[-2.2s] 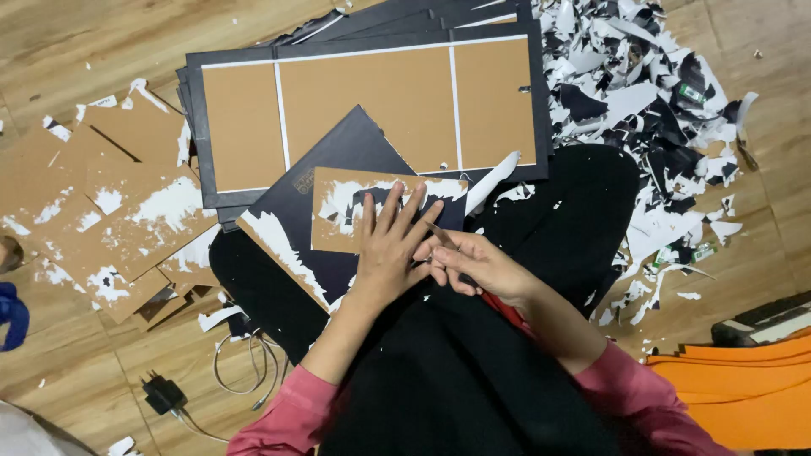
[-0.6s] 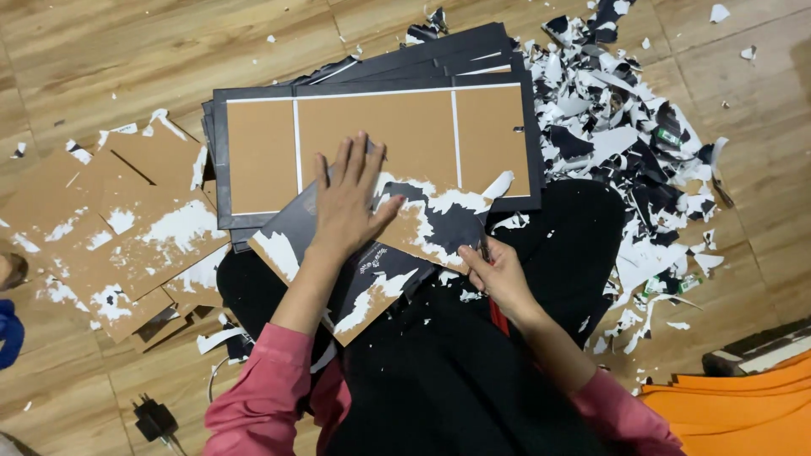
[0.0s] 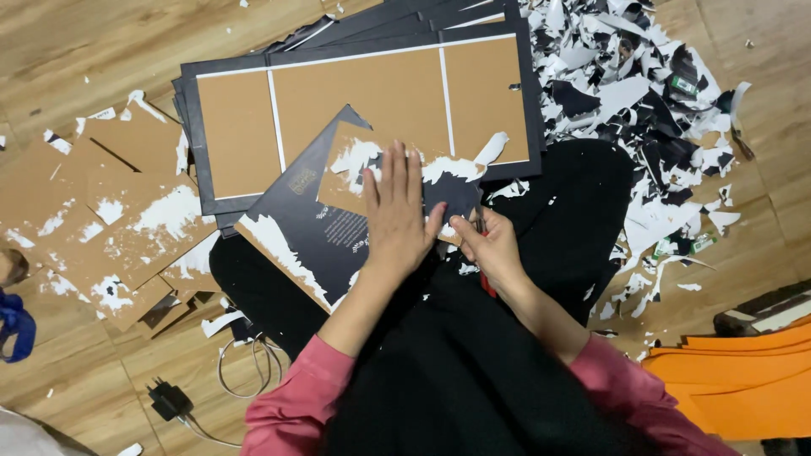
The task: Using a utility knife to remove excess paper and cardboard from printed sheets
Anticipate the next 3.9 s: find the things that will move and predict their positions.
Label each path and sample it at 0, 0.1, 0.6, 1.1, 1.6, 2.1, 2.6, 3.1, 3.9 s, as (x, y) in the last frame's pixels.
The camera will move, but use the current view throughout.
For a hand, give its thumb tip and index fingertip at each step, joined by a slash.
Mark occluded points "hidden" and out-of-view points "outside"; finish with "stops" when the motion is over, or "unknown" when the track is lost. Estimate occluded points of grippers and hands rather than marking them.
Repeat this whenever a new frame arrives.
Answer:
red utility knife: (484, 260) (484, 260) (488, 243) (505, 257) (504, 254) (499, 254) (499, 247) (529, 223) (499, 246)
small brown cardboard piece with torn navy and white paper: (400, 186) (400, 184) (385, 179) (384, 176) (385, 175) (386, 170) (384, 169) (391, 177) (385, 168)
left hand: (446, 201)/(416, 151) (449, 211)/(437, 164) (431, 187)/(419, 142) (419, 175)/(413, 133) (419, 177)/(415, 136) (419, 178)/(423, 138) (418, 174)/(425, 138) (421, 182)/(430, 145) (415, 157)/(406, 110)
right hand: (454, 217)/(458, 228) (453, 218)/(459, 227) (480, 208)/(468, 203) (462, 246)/(451, 209) (461, 237)/(447, 210) (457, 247)/(439, 218) (447, 245)/(428, 221) (494, 192)/(480, 162) (453, 246)/(430, 218)

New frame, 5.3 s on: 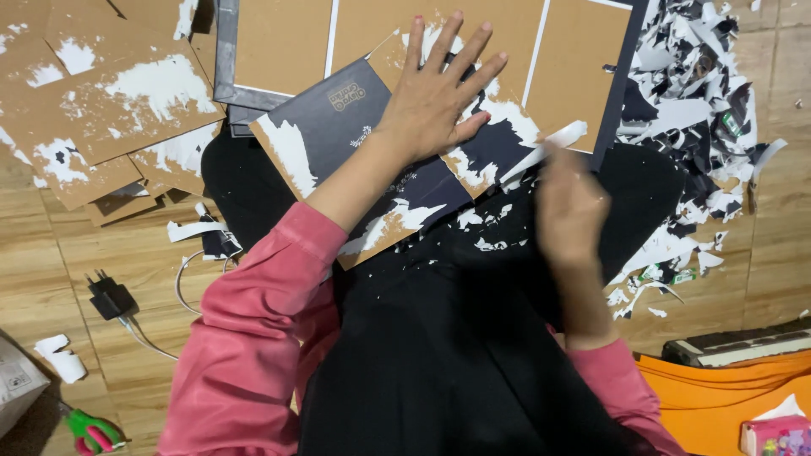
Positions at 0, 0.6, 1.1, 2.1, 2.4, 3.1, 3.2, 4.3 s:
red utility knife: (570, 209) (552, 231) (555, 224) (561, 241) (540, 254) (555, 250) stops
small brown cardboard piece with torn navy and white paper: (454, 104) (456, 115) (450, 112) (456, 126) (457, 126) (441, 123) stops
left hand: (491, 118)/(507, 55) (482, 125)/(513, 80) (480, 126)/(509, 80) (492, 133)/(520, 88) (494, 129)/(514, 75) (471, 115)/(469, 59) stops
right hand: (560, 168)/(551, 143) (492, 221)/(477, 187) (495, 214)/(476, 180) (517, 216)/(518, 172) (494, 225)/(493, 186) (524, 219)/(529, 182) (513, 221)/(516, 183) (505, 226)/(502, 186)

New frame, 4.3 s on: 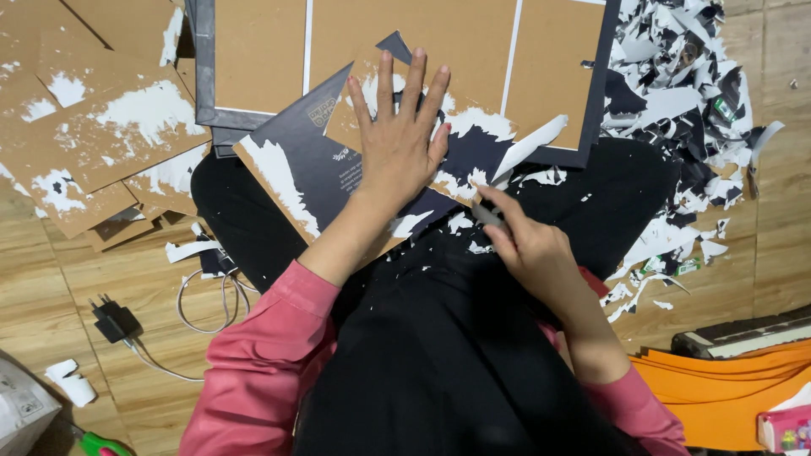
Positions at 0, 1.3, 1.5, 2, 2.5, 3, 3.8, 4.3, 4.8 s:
red utility knife: (539, 251) (522, 246) (521, 243) (635, 204) (549, 233) (550, 219) (554, 220) (629, 172) (550, 239)
small brown cardboard piece with torn navy and white paper: (421, 132) (436, 118) (434, 117) (435, 119) (435, 119) (433, 117) (434, 120) (431, 127) (428, 140)
left hand: (449, 124)/(446, 67) (464, 110)/(457, 54) (461, 111)/(449, 54) (460, 112)/(448, 55) (460, 113)/(448, 55) (459, 114)/(445, 55) (460, 115)/(447, 56) (459, 120)/(450, 66) (459, 137)/(455, 84)
right hand: (489, 229)/(484, 190) (481, 218)/(474, 180) (481, 213)/(480, 175) (638, 152)/(643, 115) (489, 210)/(481, 170) (494, 195)/(482, 164) (491, 207)/(476, 171) (626, 128)/(624, 95) (478, 223)/(467, 189)

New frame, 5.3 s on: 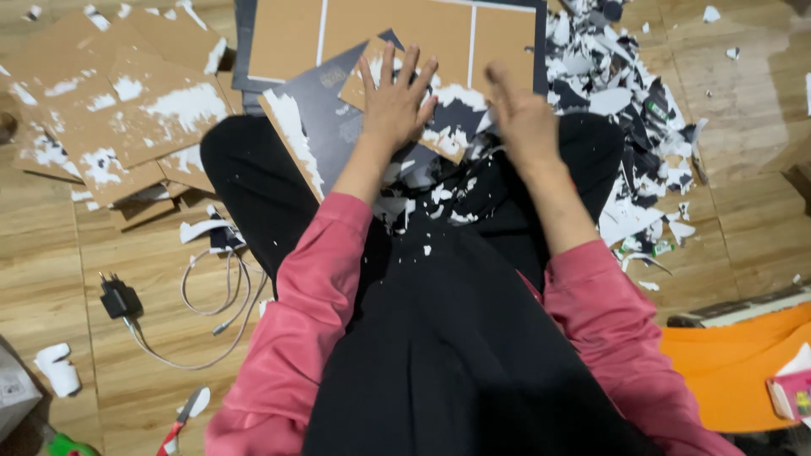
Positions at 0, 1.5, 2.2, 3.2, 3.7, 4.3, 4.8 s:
red utility knife: (522, 127) (514, 150) (537, 86) (528, 129) (527, 139) (506, 128) (542, 127)
small brown cardboard piece with torn navy and white paper: (414, 100) (411, 91) (411, 85) (400, 80) (418, 93) (412, 100) (415, 103)
navy printed board with gold logo: (354, 127) (354, 127) (354, 127) (342, 112) (343, 100) stops
left hand: (440, 97)/(436, 58) (433, 91)/(436, 47) (429, 80)/(438, 46) (429, 86)/(409, 47) (407, 91)/(395, 48) (434, 68)/(423, 26) (440, 77)/(435, 32)
right hand: (489, 89)/(487, 67) (456, 154)/(442, 124) (492, 70)/(497, 55) (511, 119)/(514, 85) (492, 121)/(495, 85) (470, 106)/(464, 83) (504, 111)/(507, 88)

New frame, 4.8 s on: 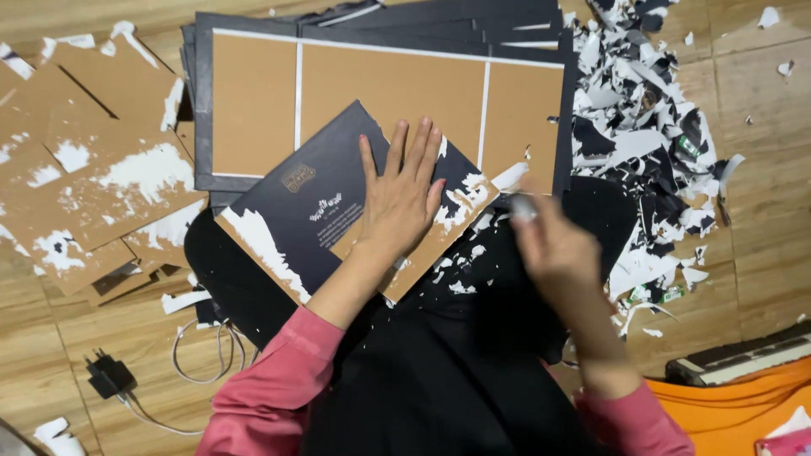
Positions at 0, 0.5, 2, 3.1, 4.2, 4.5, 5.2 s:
red utility knife: (561, 253) (518, 260) (633, 232) (545, 267) (534, 274) (530, 265) (506, 284)
small brown cardboard piece with torn navy and white paper: (414, 213) (416, 217) (412, 222) (399, 217) (399, 214) (393, 207) (408, 187)
left hand: (444, 180)/(438, 129) (449, 187)/(447, 136) (456, 200)/(457, 150) (452, 196)/(484, 173) (453, 191)/(476, 159) (456, 194)/(482, 171) (441, 140)/(400, 82)
right hand: (518, 225)/(524, 196) (483, 227)/(475, 201) (631, 188)/(641, 155) (490, 255)/(478, 220) (478, 264)/(463, 234) (471, 258)/(452, 236) (459, 270)/(454, 232)

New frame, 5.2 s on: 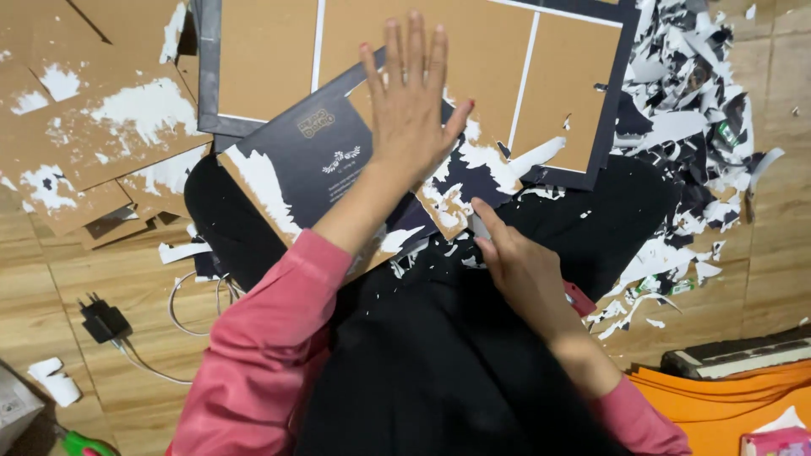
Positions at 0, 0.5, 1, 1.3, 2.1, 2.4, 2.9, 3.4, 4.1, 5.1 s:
red utility knife: (528, 263) (514, 267) (535, 269) (506, 261) (520, 257) (701, 212) (540, 273) (551, 233) (574, 236) (556, 240)
left hand: (478, 99)/(439, 26) (478, 103)/(451, 28) (480, 114)/(458, 35) (480, 109)/(453, 30) (476, 102)/(432, 29) (482, 100)/(436, 27) (465, 121)/(420, 54) (462, 122)/(418, 52) (465, 125)/(423, 55) (469, 132)/(433, 56)
right hand: (479, 244)/(478, 204) (470, 237)/(462, 208) (494, 248)/(497, 201) (468, 229)/(459, 204) (487, 223)/(480, 198) (728, 168)/(746, 140) (489, 234)/(494, 201) (522, 198)/(521, 164) (564, 194)/(560, 164) (519, 205)/(512, 177)

